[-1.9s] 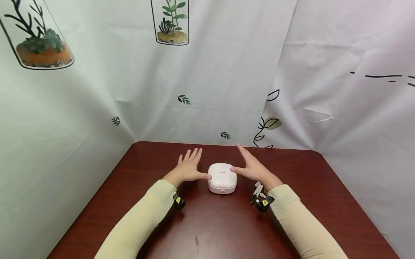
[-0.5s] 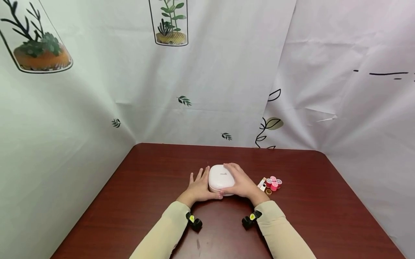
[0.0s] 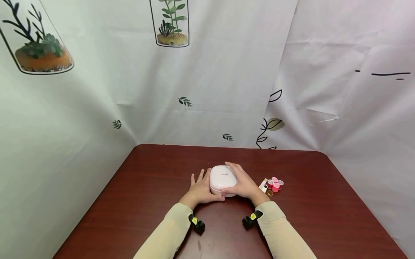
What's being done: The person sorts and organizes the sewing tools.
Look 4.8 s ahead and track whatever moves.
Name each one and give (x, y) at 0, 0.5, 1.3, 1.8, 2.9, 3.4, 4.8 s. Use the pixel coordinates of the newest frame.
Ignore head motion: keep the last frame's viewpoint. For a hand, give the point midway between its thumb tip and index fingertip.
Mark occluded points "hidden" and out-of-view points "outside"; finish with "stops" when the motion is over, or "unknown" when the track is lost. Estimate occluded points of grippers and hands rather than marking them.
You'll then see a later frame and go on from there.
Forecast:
right hand: (220, 178) (219, 176) (220, 161) (222, 151) (223, 144) (226, 137) (227, 131)

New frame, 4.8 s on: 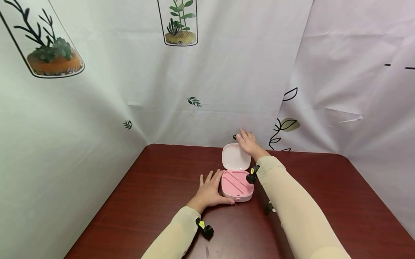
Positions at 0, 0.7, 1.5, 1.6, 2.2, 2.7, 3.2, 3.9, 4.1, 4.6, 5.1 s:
pink insert tray: (237, 183) (237, 183) (237, 183) (237, 183) (237, 183) (237, 183) (237, 183) (242, 185) (242, 185) (240, 183) (231, 177)
right hand: (238, 132) (240, 131) (251, 155) (250, 161) (245, 182) (240, 189) stops

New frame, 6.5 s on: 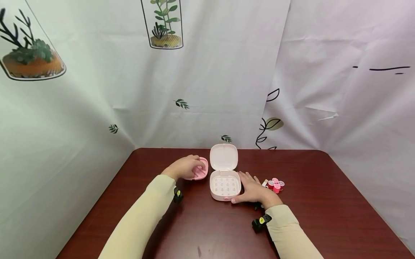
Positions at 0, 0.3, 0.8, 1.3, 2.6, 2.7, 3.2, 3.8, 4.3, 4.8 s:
left hand: (195, 173) (196, 173) (195, 175) (195, 175) (213, 180) (215, 182) (217, 184) (221, 186) stops
right hand: (232, 188) (232, 188) (232, 187) (232, 187) (229, 184) (229, 184) (229, 185) (234, 183) (261, 174) (266, 182)

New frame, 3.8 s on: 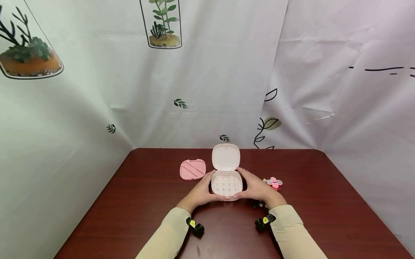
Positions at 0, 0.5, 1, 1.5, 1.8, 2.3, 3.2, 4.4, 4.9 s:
red thread spool: (269, 182) (269, 182) (269, 182) (269, 183) (269, 182) (266, 178) (238, 175) (225, 186) (225, 187)
right hand: (232, 182) (260, 173) (264, 181) (266, 184) (266, 183) (264, 178) (234, 176) (221, 188) (220, 190)

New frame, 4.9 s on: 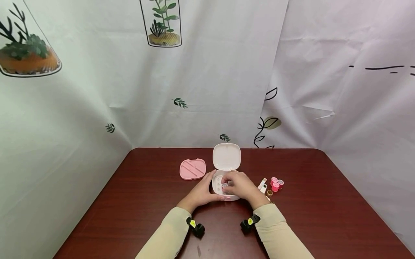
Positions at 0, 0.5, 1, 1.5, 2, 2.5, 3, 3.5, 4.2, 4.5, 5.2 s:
light pink thread spool: (274, 180) (274, 180) (274, 180) (274, 180) (274, 180) (274, 180) (274, 180) (273, 177) (248, 166) (237, 167) (227, 176)
right hand: (221, 190) (220, 190) (220, 185) (246, 171) (270, 174) (272, 180) (272, 181) (272, 178) (248, 165) (235, 167) (225, 177)

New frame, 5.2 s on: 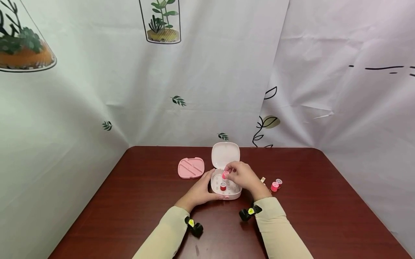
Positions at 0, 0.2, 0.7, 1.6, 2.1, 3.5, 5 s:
right hand: (224, 176) (223, 177) (222, 179) (220, 181) (222, 180) (266, 173) (270, 180)

